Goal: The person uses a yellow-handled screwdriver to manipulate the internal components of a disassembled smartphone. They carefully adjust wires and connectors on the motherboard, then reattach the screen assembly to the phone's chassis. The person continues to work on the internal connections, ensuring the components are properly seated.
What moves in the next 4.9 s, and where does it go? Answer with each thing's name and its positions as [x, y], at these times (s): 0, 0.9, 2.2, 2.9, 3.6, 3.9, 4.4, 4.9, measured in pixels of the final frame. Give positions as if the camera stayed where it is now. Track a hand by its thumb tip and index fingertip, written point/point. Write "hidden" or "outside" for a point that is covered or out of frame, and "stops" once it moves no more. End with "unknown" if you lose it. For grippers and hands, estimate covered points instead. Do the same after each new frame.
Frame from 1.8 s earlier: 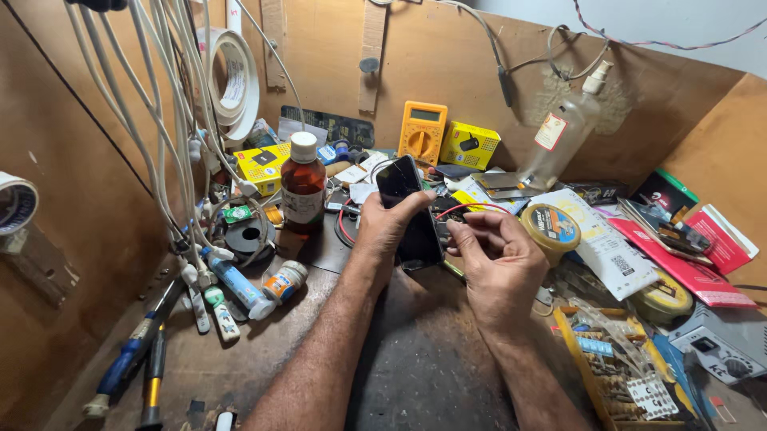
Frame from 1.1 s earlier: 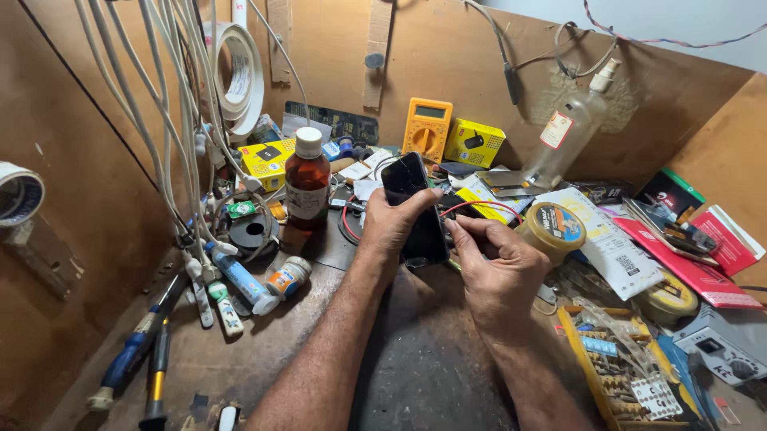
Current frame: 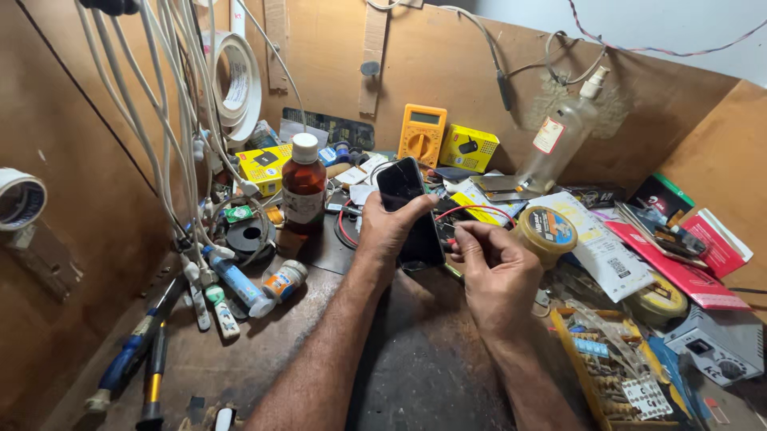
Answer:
smartphone with black screen and silver back: [411, 214] [413, 215] [396, 217] [393, 212] [392, 215] [392, 213] [396, 212] [412, 217]
left hand: [432, 199]/[424, 198] [438, 202]/[424, 198] [414, 197]/[401, 194] [408, 191]/[399, 189] [402, 193]/[402, 193] [397, 188]/[406, 192] [400, 190]/[410, 191] [417, 199]/[427, 201]
right hand: [459, 231]/[456, 223] [451, 235]/[455, 220] [423, 249]/[424, 227] [418, 253]/[419, 217] [411, 256]/[412, 213] [406, 255]/[429, 208] [408, 258]/[417, 234] [436, 235]/[428, 231]

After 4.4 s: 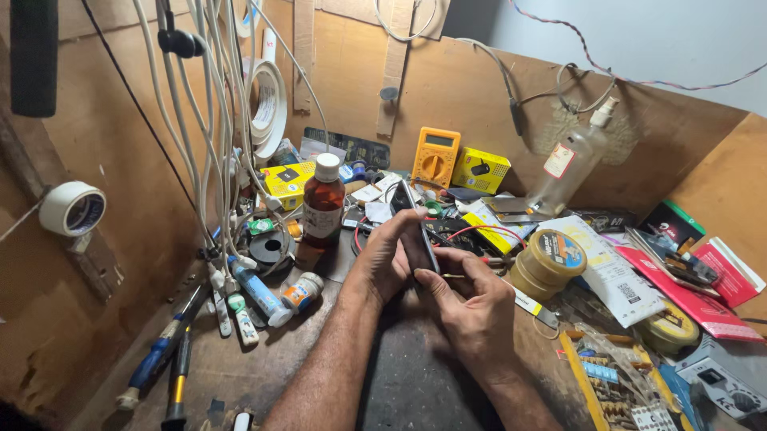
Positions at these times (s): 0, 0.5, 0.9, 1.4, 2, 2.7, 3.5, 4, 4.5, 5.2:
smartphone with black screen and silver back: [413, 231] [429, 237] [432, 242] [436, 241] [434, 241] [430, 236] [435, 241] [426, 235] [422, 237] [446, 246]
left hand: [419, 211]/[427, 212] [434, 220]/[444, 223] [442, 220]/[439, 227] [448, 225]/[450, 226] [452, 230]/[454, 231] [450, 226]/[443, 225] [459, 232]/[449, 229] [435, 216]/[433, 216] [436, 219]/[433, 217] [427, 212]/[424, 200]
right hand: [424, 276]/[433, 253] [452, 255]/[444, 251] [448, 252]/[442, 257] [456, 253]/[449, 262] [457, 256]/[454, 259] [456, 260]/[457, 256] [459, 258]/[462, 256] [444, 261]/[451, 240] [440, 266]/[444, 242] [499, 247]/[498, 245]

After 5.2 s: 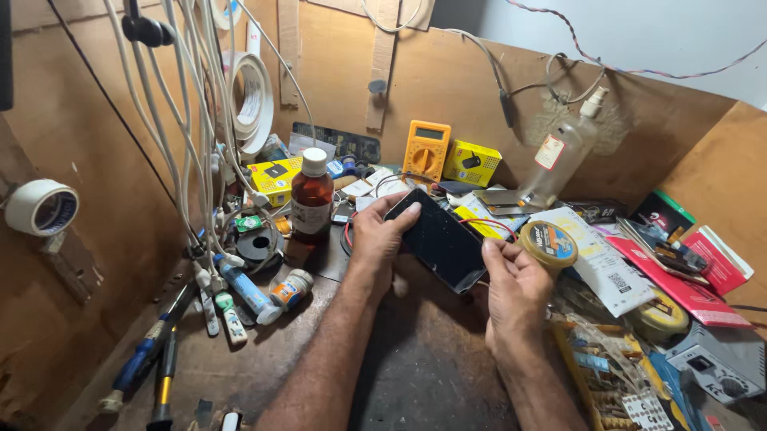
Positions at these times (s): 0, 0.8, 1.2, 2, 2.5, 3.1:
smartphone with black screen and silver back: [437, 241] [463, 240] [456, 251] [415, 251] [414, 263] [409, 265]
left hand: [418, 207]/[415, 195] [442, 244]/[457, 254] [450, 251]/[455, 248] [409, 244]/[391, 236] [416, 251]/[395, 242] [408, 248]/[396, 239]
right hand: [489, 241]/[489, 238] [485, 232]/[474, 229] [487, 236]/[474, 244] [426, 268]/[430, 251] [426, 278]/[429, 263] [446, 259]/[445, 252]

